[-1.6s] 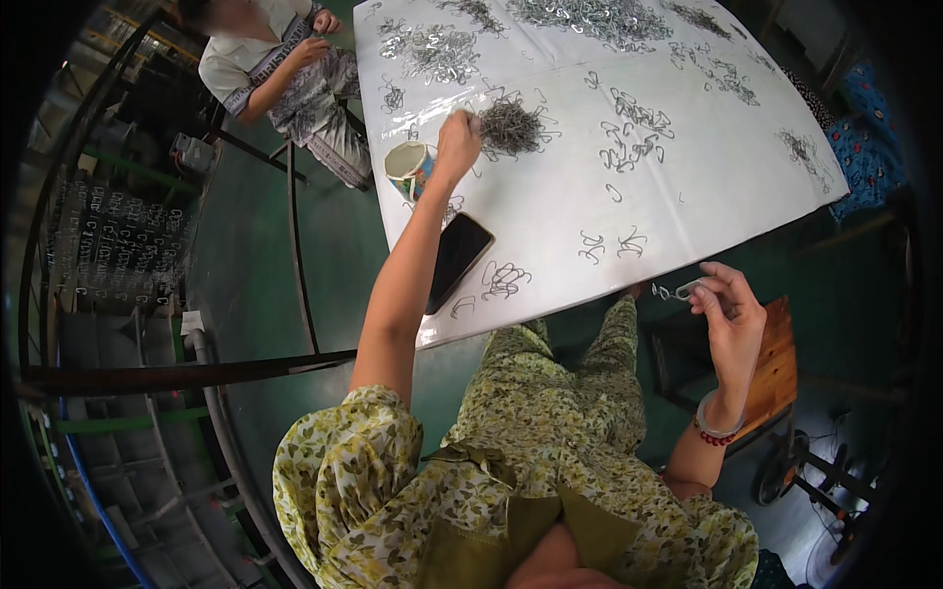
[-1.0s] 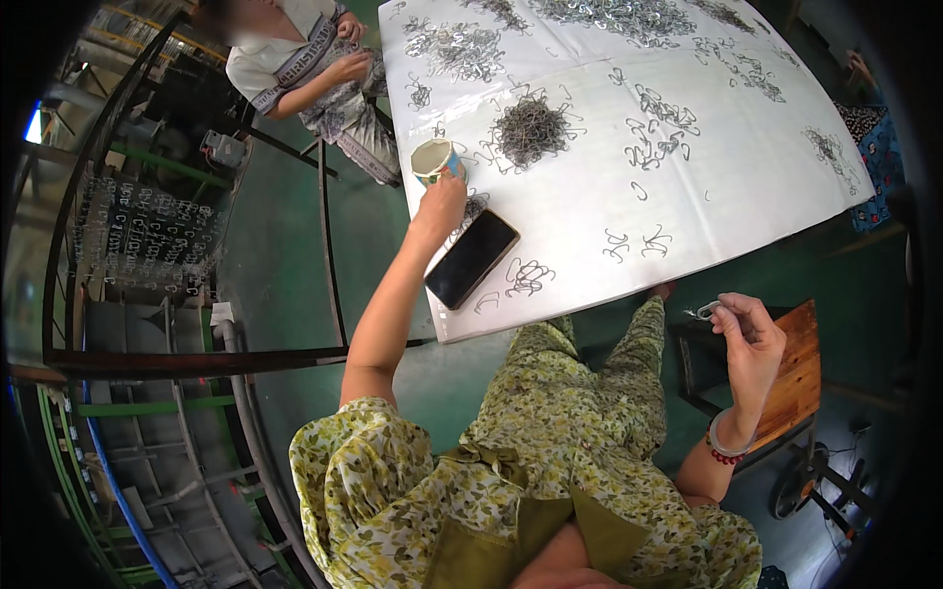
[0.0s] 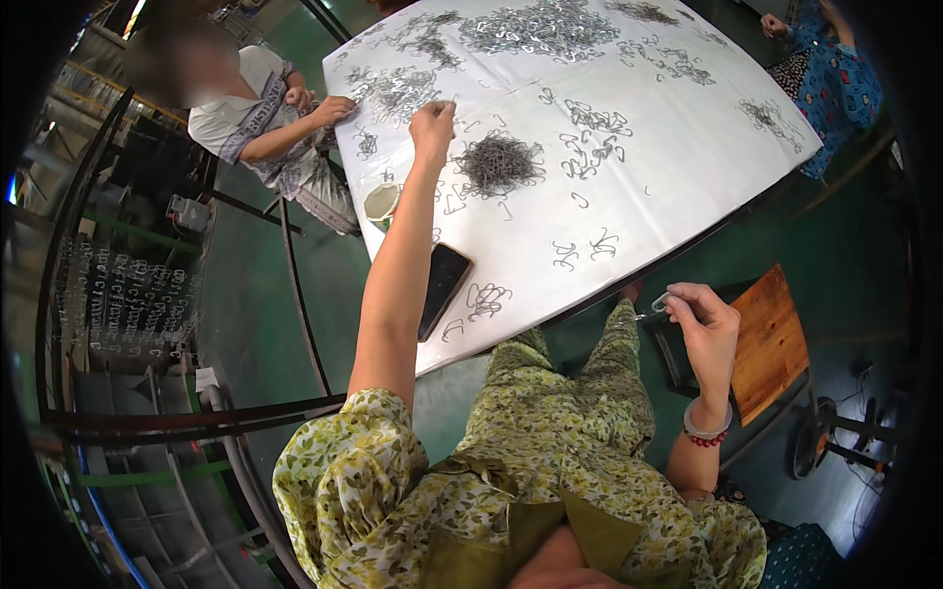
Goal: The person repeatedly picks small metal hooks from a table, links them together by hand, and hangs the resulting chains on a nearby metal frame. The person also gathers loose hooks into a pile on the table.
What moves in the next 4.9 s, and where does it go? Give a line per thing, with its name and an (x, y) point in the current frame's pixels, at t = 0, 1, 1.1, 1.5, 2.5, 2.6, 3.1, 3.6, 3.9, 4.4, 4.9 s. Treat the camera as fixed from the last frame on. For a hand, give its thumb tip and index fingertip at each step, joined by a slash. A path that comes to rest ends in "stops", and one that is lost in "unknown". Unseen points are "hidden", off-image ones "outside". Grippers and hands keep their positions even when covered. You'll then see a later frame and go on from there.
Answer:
chain of linked metal hooks: (654, 308) (631, 310) (629, 300) (600, 302) (609, 292) (611, 293) (624, 291) (630, 293) (635, 290) (610, 308) (599, 307)
flat silver metal hook: (579, 200) (579, 200) (579, 200) (583, 197) (605, 284) (607, 285) (623, 285) (632, 286) (637, 286) hidden hidden
left hand: (449, 106)/(450, 109) (625, 309)/(624, 302) (622, 306)/(620, 299) (593, 308)/(591, 303) (599, 308)/(597, 300) (601, 310)/(598, 300) (506, 205)/(504, 200) (594, 269)/(593, 264) (625, 294)/(622, 282) (593, 289)/(597, 285) (593, 286)/(586, 288)
right hand: (673, 299)/(670, 289) (636, 317)/(637, 306) (646, 299)/(647, 286) (589, 207)/(593, 204) (613, 297)/(616, 295) (616, 300)/(620, 298) (626, 301)/(630, 302) (635, 302)/(637, 302) (635, 305)/(637, 305) (610, 220)/(603, 211) (575, 168)/(577, 170)

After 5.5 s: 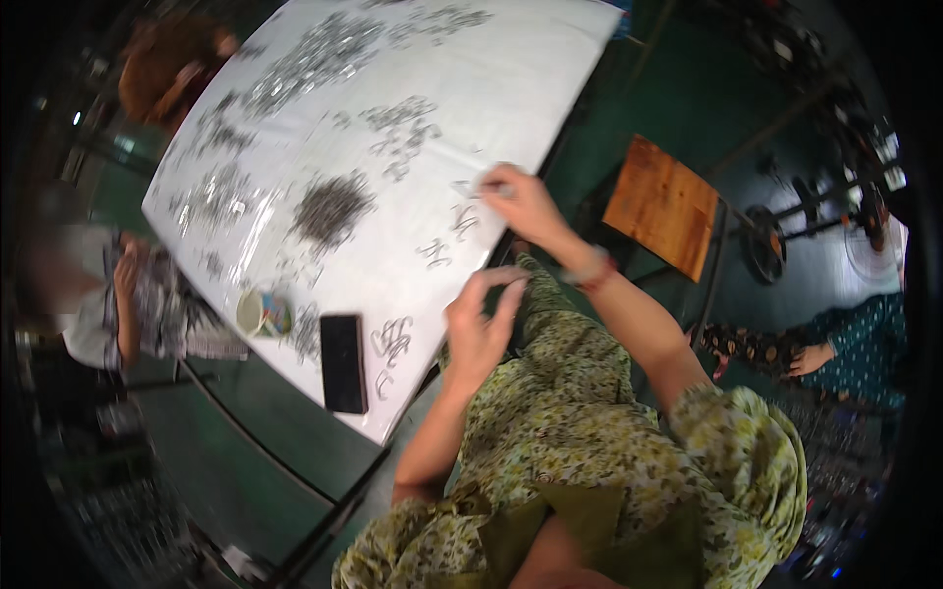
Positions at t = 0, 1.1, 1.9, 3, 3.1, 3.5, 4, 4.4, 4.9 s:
chain of linked metal hooks: (528, 277) (582, 227) (735, 310) (753, 535) (758, 536) (746, 501) (744, 472) (738, 469) (747, 466)
left hand: (519, 284)/(513, 275) (314, 265)/(303, 268) (776, 319)/(774, 313) (722, 332)/(734, 325) (680, 284)/(689, 274) (587, 234)/(589, 231) (593, 253)/(595, 248) stops
right hand: (482, 195)/(480, 185) (616, 256)/(625, 256) (749, 337)/(762, 342) (781, 538)/(785, 536) (780, 541)/(785, 538) (776, 505)/(778, 503) (773, 474)/(774, 471) (768, 470)/(769, 468) (753, 478)/(760, 478)

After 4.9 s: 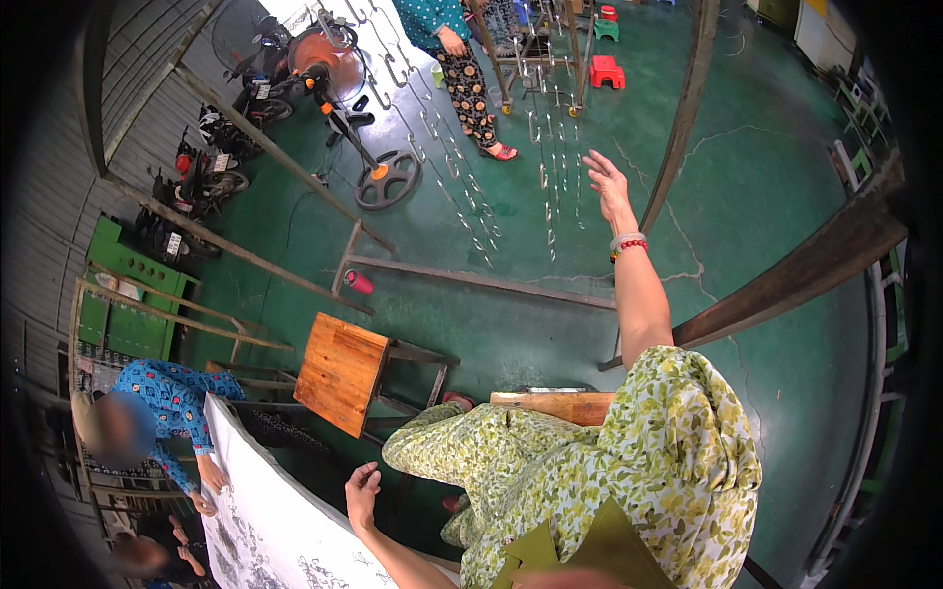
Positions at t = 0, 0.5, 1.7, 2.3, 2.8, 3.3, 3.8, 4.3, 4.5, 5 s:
chain of linked metal hooks: (578, 184) (566, 195) (606, 224) (411, 427) (336, 545) outside outside (369, 577) (370, 571) (375, 558)
left hand: (377, 472)/(375, 466) (382, 474)/(381, 467) (402, 474)/(398, 465) (378, 490)/(362, 476) (356, 536)/(332, 544) (372, 580)/(356, 584) (371, 584)/outside (378, 571)/(373, 572) (381, 566)/(376, 567) (384, 563)/(380, 565)
right hand: (588, 169)/(588, 153) (562, 166)/(566, 156) (618, 164)/(625, 167) (431, 375)/(444, 367) (350, 550)/(335, 545) (371, 588)/outside (367, 588)/outside (314, 554)/(316, 558) (321, 550)/(322, 550) (333, 550)/(335, 549)

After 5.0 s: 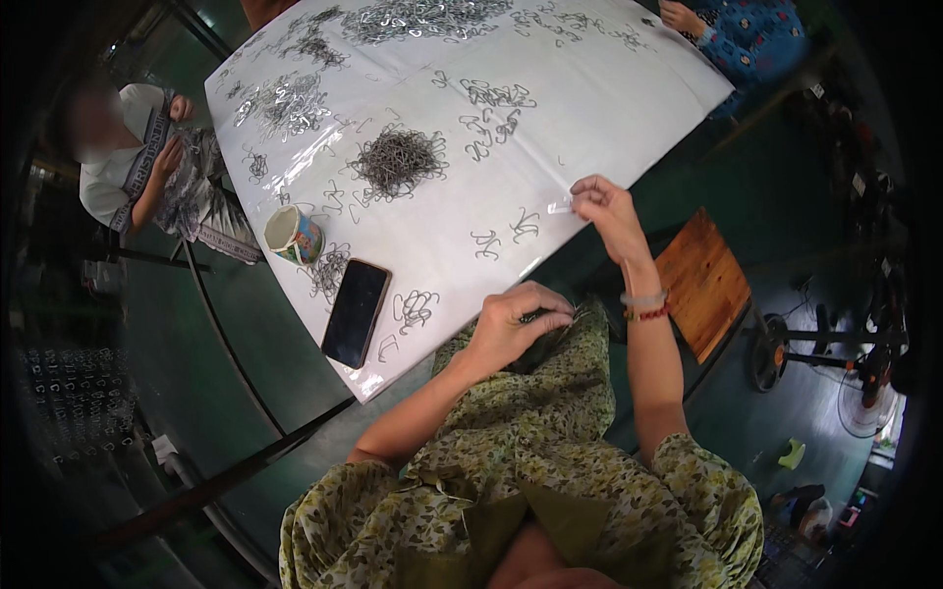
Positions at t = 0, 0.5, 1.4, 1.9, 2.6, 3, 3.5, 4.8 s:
chain of linked metal hooks: (578, 312) (579, 309) (548, 312) (577, 302) (579, 307) (575, 295) (557, 298) (556, 290)
left hand: (565, 320)/(564, 309) (572, 316)/(569, 306) (483, 257)/(463, 223) (342, 210)/(339, 213) (399, 204)/(398, 200) (566, 299)/(566, 291) (547, 301)/(547, 296) (531, 270)/(525, 249)
right hand: (574, 202)/(570, 199) (590, 305)/(594, 300) (578, 299)/(586, 299) (585, 297)/(591, 297) (587, 304)/(592, 305) (575, 299)/(580, 300) (572, 237)/(567, 228) (585, 277)/(593, 278)

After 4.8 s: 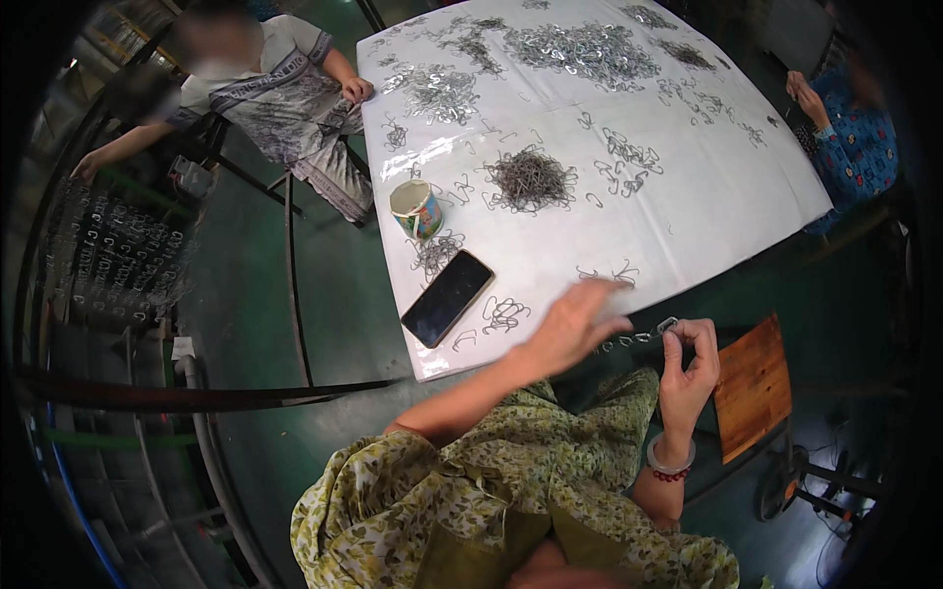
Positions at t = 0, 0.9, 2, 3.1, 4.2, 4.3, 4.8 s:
chain of linked metal hooks: (641, 337) (655, 337) (638, 339) (667, 349) (632, 347) (633, 347) (666, 329)
left hand: (624, 314)/(626, 293) (544, 191)/(539, 194) (636, 348)/(639, 338) (652, 358)/(653, 346) (597, 275)/(599, 273) (636, 313)/(636, 307) (656, 332)/(660, 320)
right hand: (668, 334)/(675, 337) (681, 338)/(686, 338) (614, 211)/(615, 208) (680, 343)/(690, 337) (665, 339)/(668, 331) (663, 336)/(667, 328) (666, 337)/(675, 325)

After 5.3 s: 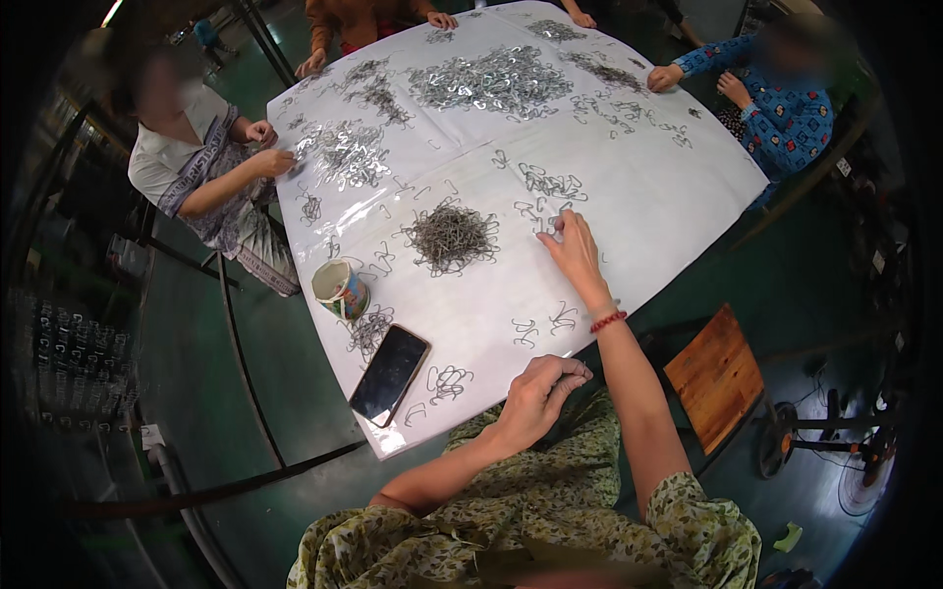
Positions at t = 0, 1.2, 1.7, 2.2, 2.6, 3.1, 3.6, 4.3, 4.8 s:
chain of linked metal hooks: (586, 377) (579, 381) (581, 383) (601, 390) (607, 400) (614, 389) (625, 417) (623, 412) (639, 405)
left hand: (576, 376)/(578, 370) (543, 336)/(541, 313) (444, 266)/(447, 265) (364, 307)/(361, 304) (427, 267)/(420, 270) (394, 242)/(391, 239) (475, 270)/(475, 263) (437, 261)/(429, 260) (421, 247)/(421, 242)
right hand: (549, 234)/(561, 224) (610, 373)/(629, 353) (613, 377)/(629, 359) (638, 380)/(655, 359) (649, 385)/(665, 367) (651, 379)/(671, 363) (661, 408)/(684, 388) (665, 413)/(687, 396) (664, 399)/(686, 381)

